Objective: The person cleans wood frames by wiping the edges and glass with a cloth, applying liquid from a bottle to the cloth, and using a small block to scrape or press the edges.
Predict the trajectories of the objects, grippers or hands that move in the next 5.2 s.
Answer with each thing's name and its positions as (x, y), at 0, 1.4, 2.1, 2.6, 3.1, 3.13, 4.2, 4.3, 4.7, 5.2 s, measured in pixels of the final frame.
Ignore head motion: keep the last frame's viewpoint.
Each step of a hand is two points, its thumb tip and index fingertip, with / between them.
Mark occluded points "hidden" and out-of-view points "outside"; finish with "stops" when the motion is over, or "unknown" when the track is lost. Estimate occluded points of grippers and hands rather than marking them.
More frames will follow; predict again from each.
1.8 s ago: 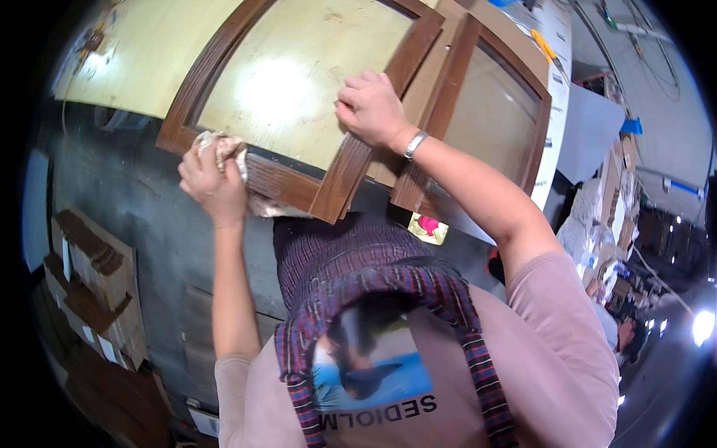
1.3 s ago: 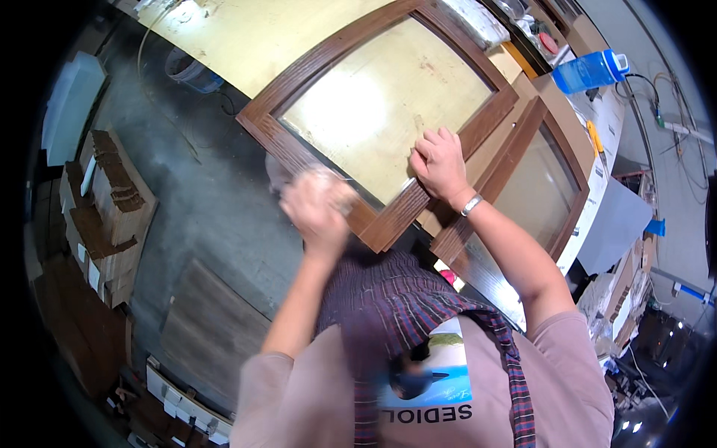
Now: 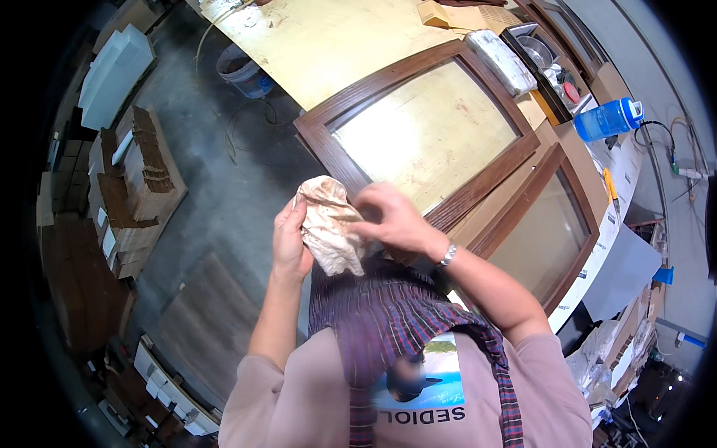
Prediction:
brown wooden door frame with glass: (419, 134) (419, 134) (419, 134) (419, 134) (419, 134) (419, 134) (419, 134) (419, 134) (419, 134) (437, 143)
stained white wiping cloth: (330, 224) (242, 111) (225, 60) (204, 64) (227, 31) (228, 31) (233, 34) (232, 38) (226, 55) (265, 105)
white-capped bottle of yellowish liquid: outside outside outside outside (253, 6) (252, 11) outside outside outside outside
left hand: (301, 198)/(316, 186) (234, 112)/(235, 113) (216, 63)/(230, 58) (196, 66)/(209, 61) (222, 32)/(237, 28) (224, 32)/(239, 27) (225, 36)/(241, 33) unknown
right hand: (359, 218)/(366, 207) (252, 83)/(255, 84) (293, 11)/(294, 13) outside (264, 21)/(273, 0) (264, 25)/(272, 5) outside outside outside (478, 182)/(509, 192)

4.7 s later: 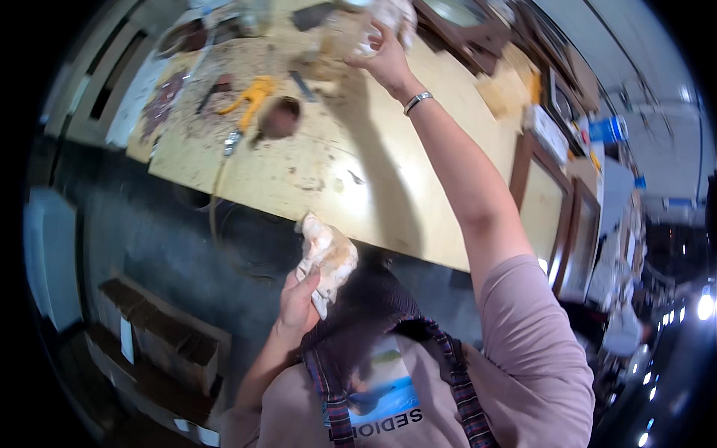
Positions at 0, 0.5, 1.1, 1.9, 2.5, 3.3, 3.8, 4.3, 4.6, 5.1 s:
brown wooden door frame with glass: (541, 208) (533, 230) (542, 238) (543, 240) (549, 237) (546, 234) (540, 239) (537, 239) stops
stained white wiping cloth: (326, 256) (442, 290) (493, 277) (506, 279) (520, 268) (522, 278) (514, 288) (477, 296) (499, 290) (453, 310)
white-capped bottle of yellowish liquid: (345, 36) (360, 58) stops
left hand: (314, 268)/(325, 247) (432, 302)/(440, 287) (497, 302)/(503, 290) (511, 300)/(517, 286) (516, 291)/(520, 286) (524, 289)/(531, 283) (517, 293)/(526, 287) (486, 305)/(494, 292) (503, 307)/(515, 295) (444, 304)/(449, 290)
right hand: (347, 59)/(375, 29) (551, 235)/(565, 230) (546, 233)/(554, 232) stops

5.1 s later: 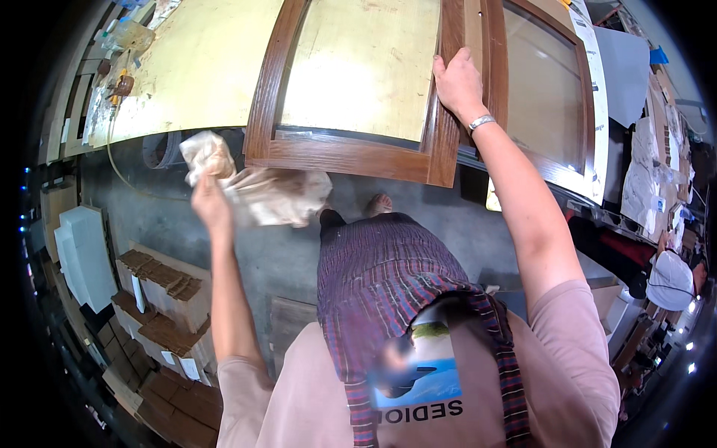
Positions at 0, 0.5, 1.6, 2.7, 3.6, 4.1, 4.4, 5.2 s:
brown wooden door frame with glass: (361, 62) (364, 63) (357, 65) (368, 66) (368, 39) stops
stained white wiping cloth: (255, 188) (292, 193) (325, 223) (324, 166) (296, 197) (255, 192) (225, 194) (164, 125)
left hand: (221, 175)/(222, 157) (252, 165)/(266, 147) (325, 231)/(305, 184) (366, 173)/(379, 147) (267, 176)/(285, 156) (223, 196)/(215, 163) (179, 190)/(171, 167) (149, 111)/(153, 99)
right hand: (438, 58)/(462, 58) (437, 59)/(465, 56) (326, 227)/(317, 217) (440, 138)/(472, 120) (392, 157)/(400, 132) (295, 179)/(296, 178) (252, 174)/(260, 182) (178, 95)/(176, 104)

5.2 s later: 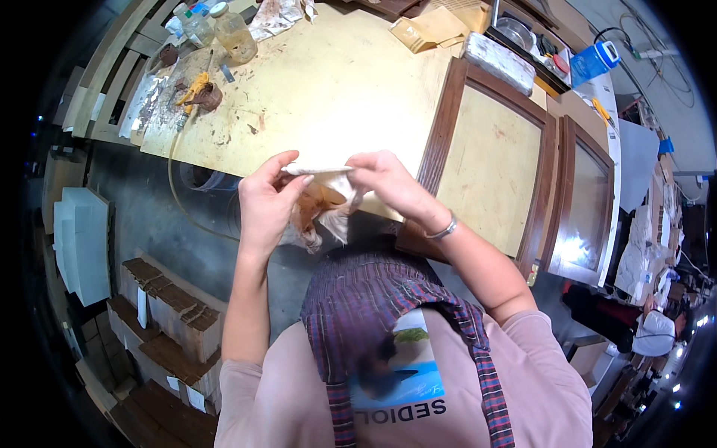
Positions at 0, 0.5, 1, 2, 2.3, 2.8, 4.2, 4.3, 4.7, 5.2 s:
stained white wiping cloth: (323, 202) (321, 140) (305, 117) (254, 127) (251, 132) (267, 139) (239, 150) (246, 151) (313, 178) (440, 223)
white-capped bottle of yellowish liquid: (234, 36) (234, 36) (234, 36) (234, 32) (245, 30) (300, 64) (250, 35) (254, 36) (246, 43) (246, 43)
left hand: (301, 175)/(300, 158) (292, 96)/(289, 107) (277, 172)/(280, 159) (235, 116)/(246, 96) (231, 115)/(241, 97) (251, 114)/(266, 96) (213, 143)/(229, 124) (216, 144)/(231, 127) (295, 173)/(315, 159) (458, 269)/(487, 267)
right hand: (351, 176)/(342, 183) (345, 103)/(338, 103) (342, 80)/(323, 72) (227, 51)/(245, 22) (249, 52)/(257, 19) (314, 73)/(298, 62) (238, 58)/(260, 19) (246, 61)/(267, 21) (514, 178)/(530, 180) (525, 247)/(518, 253)

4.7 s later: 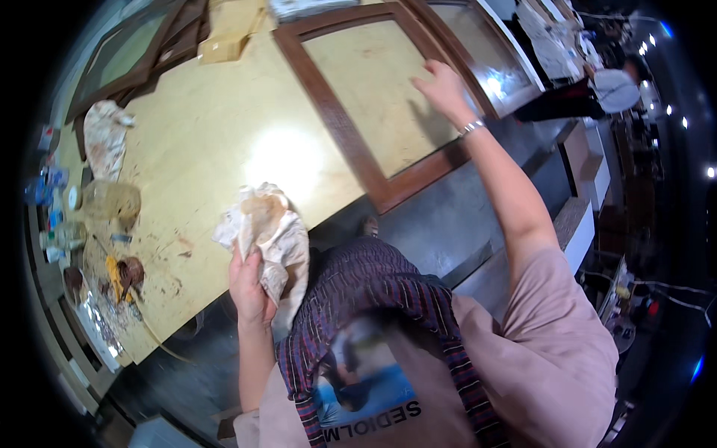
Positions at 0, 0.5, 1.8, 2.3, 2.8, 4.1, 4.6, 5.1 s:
brown wooden door frame with glass: (379, 92) (397, 89) (409, 95) (400, 105) (398, 101) stops
stained white wiping cloth: (269, 237) (392, 166) (407, 179) (366, 225) (383, 196) (342, 226) (387, 201) (393, 193)
left hand: (254, 250)/(254, 221) (438, 184)/(457, 162) (429, 194)/(444, 165) (335, 244)/(330, 214) (389, 216)/(399, 193) (331, 236)/(328, 215) (419, 193)/(428, 170) (403, 201)/(414, 177)
right hand: (413, 78)/(425, 67) (467, 119)/(464, 127) (463, 121)/(462, 132) (458, 120)/(465, 128) (462, 125)/(468, 126) (463, 126)/(473, 129) stops

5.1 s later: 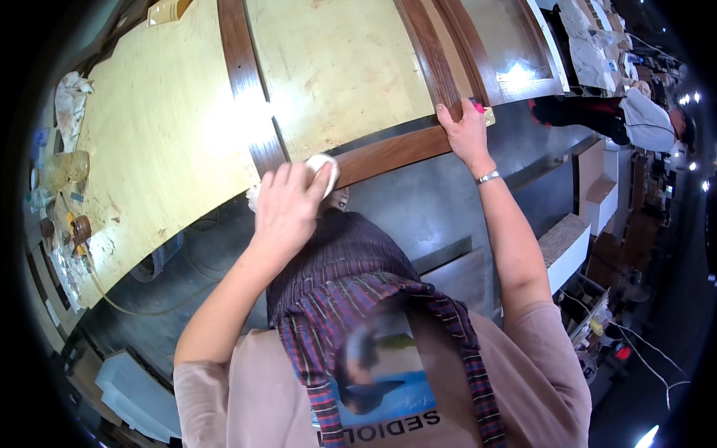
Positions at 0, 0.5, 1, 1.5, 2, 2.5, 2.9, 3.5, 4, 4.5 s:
stained white wiping cloth: (300, 181) (300, 181) (312, 191) (257, 222) (266, 204) (220, 188) (238, 166) (272, 192) (289, 206) (221, 198)
left hand: (314, 192)/(333, 163) (331, 185)/(338, 154) (342, 189)/(357, 158) (273, 226)/(287, 207) (254, 192)/(260, 181) (176, 183)/(190, 155) (223, 146)/(235, 136) (259, 209)/(288, 205) (285, 227)/(300, 219) (193, 145)/(207, 152)
right hand: (436, 107)/(455, 109) (434, 103)/(448, 105) (432, 102)/(449, 106) (434, 102)/(451, 106) (461, 130)/(456, 144) (356, 146)/(358, 165) (365, 156)/(359, 167) (368, 153)/(357, 170) (365, 151)/(357, 161) (311, 192)/(310, 211)

